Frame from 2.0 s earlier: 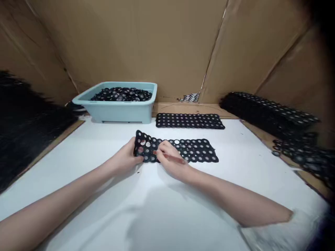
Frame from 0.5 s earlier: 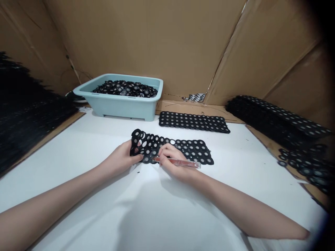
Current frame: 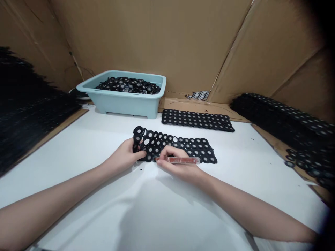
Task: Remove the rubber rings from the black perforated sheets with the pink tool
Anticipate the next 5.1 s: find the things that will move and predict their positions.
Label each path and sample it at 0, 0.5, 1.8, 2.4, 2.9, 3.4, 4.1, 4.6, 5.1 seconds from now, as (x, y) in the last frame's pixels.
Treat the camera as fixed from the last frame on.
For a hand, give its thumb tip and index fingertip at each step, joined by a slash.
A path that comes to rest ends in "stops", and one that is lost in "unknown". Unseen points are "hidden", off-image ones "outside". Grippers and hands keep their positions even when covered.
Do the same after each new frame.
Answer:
black perforated rubber sheet: (175, 147) (174, 148) (175, 147) (169, 149) (170, 149) (170, 149) (167, 150) (165, 153) (163, 153)
pink pen-like tool: (178, 160) (175, 173) (172, 163) (176, 158) (172, 155) (170, 158) (166, 159) (167, 158) (165, 157)
left hand: (147, 152)/(145, 149) (147, 158)/(147, 151) (155, 156)/(155, 161) (140, 146)/(142, 142) (147, 146)/(143, 148) (147, 147)/(145, 148) (144, 142)/(138, 136) (141, 146)/(144, 143) (141, 144)/(143, 144)
right hand: (160, 161)/(163, 163) (165, 165)/(160, 165) (160, 157)/(163, 157) (161, 152)/(163, 156) (165, 151)/(158, 153) (165, 156)/(160, 156) (160, 158)/(156, 157) (160, 156)/(160, 157) (161, 155)/(159, 156)

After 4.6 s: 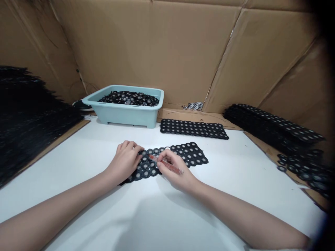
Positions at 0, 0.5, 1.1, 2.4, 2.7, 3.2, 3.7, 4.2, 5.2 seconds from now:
black perforated rubber sheet: (164, 160) (163, 161) (163, 160) (162, 163) (161, 162) (158, 165) (155, 162) (155, 162) (154, 154)
left hand: (142, 154)/(144, 151) (142, 152)/(144, 152) (143, 151)/(143, 152) (146, 154)/(149, 151) (150, 153)/(148, 155) (151, 160)/(146, 161) (145, 160)/(142, 154) (146, 159)/(142, 148) (142, 152)/(141, 152)
right hand: (160, 163)/(160, 164) (161, 162)/(160, 163) (163, 161)/(161, 162) (167, 159)/(167, 159) (165, 162)/(163, 162) (161, 161)/(161, 161) (167, 160)/(167, 160) (164, 168)/(162, 168) (166, 163)/(165, 162)

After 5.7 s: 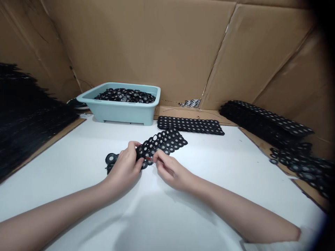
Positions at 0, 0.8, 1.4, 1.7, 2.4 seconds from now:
left hand: (141, 157)/(140, 148) (139, 151)/(139, 139) (140, 157)/(142, 157) stops
right hand: (160, 167)/(157, 167) (160, 160)/(158, 161) stops

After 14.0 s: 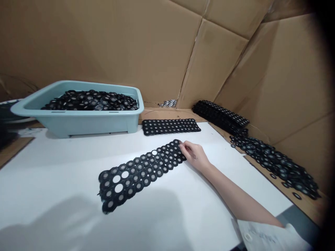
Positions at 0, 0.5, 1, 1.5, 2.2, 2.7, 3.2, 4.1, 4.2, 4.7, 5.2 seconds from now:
black perforated rubber sheet: (147, 169) (145, 167) (160, 165) (160, 163) (161, 166) (161, 165) (160, 165) stops
pink pen-like tool: hidden hidden hidden hidden (190, 140) (180, 160) (175, 154) (175, 155) (175, 155) (174, 152) (180, 152)
right hand: (182, 146)/(186, 153) (181, 146)/(186, 153) (188, 142)/(190, 150) (188, 147)/(191, 151) (184, 146)/(186, 153) (176, 149)/(178, 167) (168, 160)/(169, 164) (167, 159)/(170, 156) (167, 159)/(171, 156) (166, 163)/(168, 158) (170, 157)/(174, 155)

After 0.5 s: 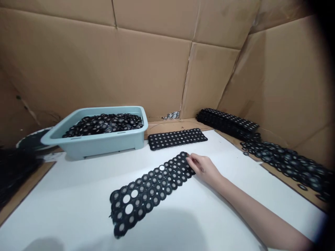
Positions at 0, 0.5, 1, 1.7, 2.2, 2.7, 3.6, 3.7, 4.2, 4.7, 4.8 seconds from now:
black perforated rubber sheet: (154, 187) (169, 183) (169, 181) (169, 185) stops
pink pen-like tool: hidden hidden hidden (196, 154) (188, 177) (183, 171) (183, 172) (183, 172) (181, 169) (187, 168) (185, 171)
right hand: (188, 161)/(194, 168) (195, 156)/(199, 164) (196, 161)/(200, 165) (190, 161)/(194, 168) (182, 166)/(187, 186) (176, 179)/(177, 183) (175, 177)/(178, 174) (175, 176)/(179, 173) (174, 182)/(176, 176) (178, 174)/(182, 171) (178, 176)/(181, 173)

